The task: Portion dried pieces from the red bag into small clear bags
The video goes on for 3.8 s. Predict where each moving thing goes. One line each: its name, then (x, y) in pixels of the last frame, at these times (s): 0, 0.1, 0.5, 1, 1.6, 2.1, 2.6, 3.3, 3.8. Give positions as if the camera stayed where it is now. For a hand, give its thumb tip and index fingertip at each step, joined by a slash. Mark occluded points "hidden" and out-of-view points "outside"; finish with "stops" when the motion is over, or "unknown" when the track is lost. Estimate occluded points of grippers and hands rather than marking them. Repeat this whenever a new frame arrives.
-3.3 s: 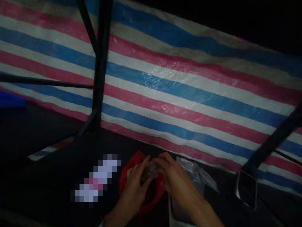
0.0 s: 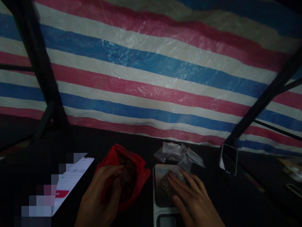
small clear zip bag: (168, 183) (169, 184) (167, 186) (133, 181) (133, 183) (133, 183) (143, 178) (172, 188) (172, 188)
left hand: (117, 177)/(123, 170) (118, 176)/(124, 170) (135, 185)/(140, 175) (125, 183)/(133, 179) (129, 175)/(134, 181) (131, 176)/(138, 182) (135, 185)/(136, 171) (134, 178)/(137, 170) (131, 177)/(133, 169)
right hand: (174, 195)/(165, 177) (179, 185)/(172, 170) (177, 175)/(172, 176) (135, 164)/(127, 149) (131, 166)/(123, 155) (133, 167)/(125, 156) (149, 168)/(150, 157) (193, 166)/(189, 165) (179, 162)/(175, 162)

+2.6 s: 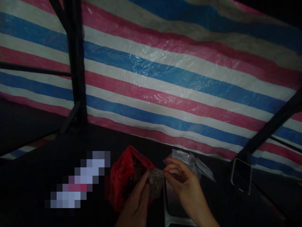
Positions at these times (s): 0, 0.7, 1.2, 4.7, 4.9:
small clear zip bag: (155, 182) (182, 197) (182, 197) (180, 192) (180, 191)
left hand: (150, 187)/(149, 174) (149, 180)/(150, 173) (146, 179)/(146, 172) unknown
right hand: (165, 172)/(165, 162) (205, 177)/(200, 176) (189, 171)/(185, 170) (192, 175)/(189, 175) (198, 172)/(193, 173)

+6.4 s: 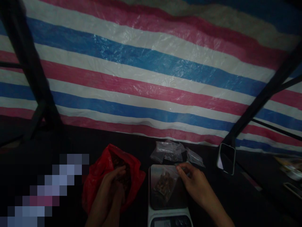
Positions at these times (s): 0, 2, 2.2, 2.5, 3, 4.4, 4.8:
small clear zip bag: (165, 185) (135, 186) (158, 181) (168, 187) stops
red plastic bag of dried pieces: (113, 178) (113, 178) (113, 178) (113, 178) (113, 178) (123, 177) (122, 178)
right hand: (177, 166)/(174, 169) (140, 174)/(146, 163) (167, 168)/(168, 159) (177, 171)/(177, 165) (182, 164)/(179, 166) (179, 166)/(175, 166) (175, 170)/(173, 166)

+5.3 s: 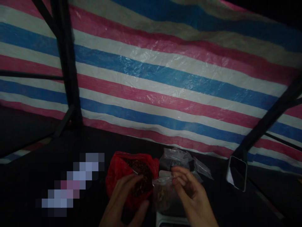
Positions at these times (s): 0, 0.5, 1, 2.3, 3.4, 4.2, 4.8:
small clear zip bag: (163, 192) (155, 194) (156, 197) (142, 152) stops
small clear zip bag: hidden hidden hidden (167, 162) (153, 189) (123, 180) (116, 176)
red plastic bag of dried pieces: (132, 178) (132, 178) (132, 178) (129, 179) (125, 176) (127, 179) (124, 180)
left hand: (139, 196)/(141, 180) (152, 185)/(156, 186) (154, 188)/(155, 193) (109, 176)/(118, 167) (150, 197)/(152, 176) (118, 179)/(120, 170) unknown
right hand: (171, 177)/(169, 171) (158, 185)/(161, 176) (158, 192)/(160, 177) (160, 144)/(163, 139) (149, 192)/(149, 185) (134, 176)/(125, 168) (144, 184)/(130, 178)

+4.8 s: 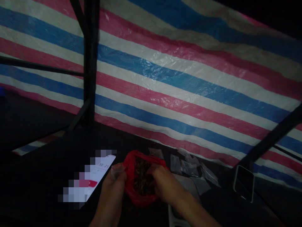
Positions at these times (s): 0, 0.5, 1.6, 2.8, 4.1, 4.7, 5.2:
small clear zip bag: (129, 174) (124, 170) (142, 173) (144, 165) (125, 174) (124, 173) (139, 172)
small clear scoop cup: hidden (150, 170) (150, 166) (151, 159) hidden (143, 172) (145, 167)
right hand: (157, 185)/(143, 177) (147, 180)/(142, 170) (149, 171)/(144, 165) (159, 161)/(146, 154) (154, 184)/(144, 176) (147, 184)/(137, 174) (149, 177)/(136, 168)

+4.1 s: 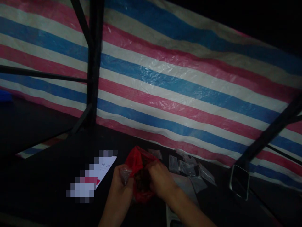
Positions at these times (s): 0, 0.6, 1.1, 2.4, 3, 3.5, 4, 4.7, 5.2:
small clear zip bag: (125, 173) (124, 173) (138, 172) (129, 167) (112, 165) (110, 167) (129, 166) (124, 174) (114, 175)
small clear scoop cup: hidden (142, 171) (144, 165) hidden hidden hidden (147, 169) (130, 167) (136, 159)
red plastic bag of dried pieces: (141, 175) (140, 174) (140, 174) (140, 174) (133, 171) (132, 175) (138, 176) stops
left hand: (134, 173)/(129, 167) (131, 173)/(129, 162) (138, 173)/(142, 163) (137, 169)/(131, 164) (123, 161)/(121, 160) (124, 169)/(119, 167) (137, 164)/(134, 160) (131, 173)/(133, 163) (121, 176)/(120, 167)
right hand: (153, 182)/(144, 175) (146, 182)/(137, 173) (148, 175)/(136, 166) (150, 176)/(143, 169) (145, 172)/(140, 161) (143, 177)/(137, 169) (148, 174)/(143, 165) (138, 173)/(120, 169) (139, 166)/(131, 157)

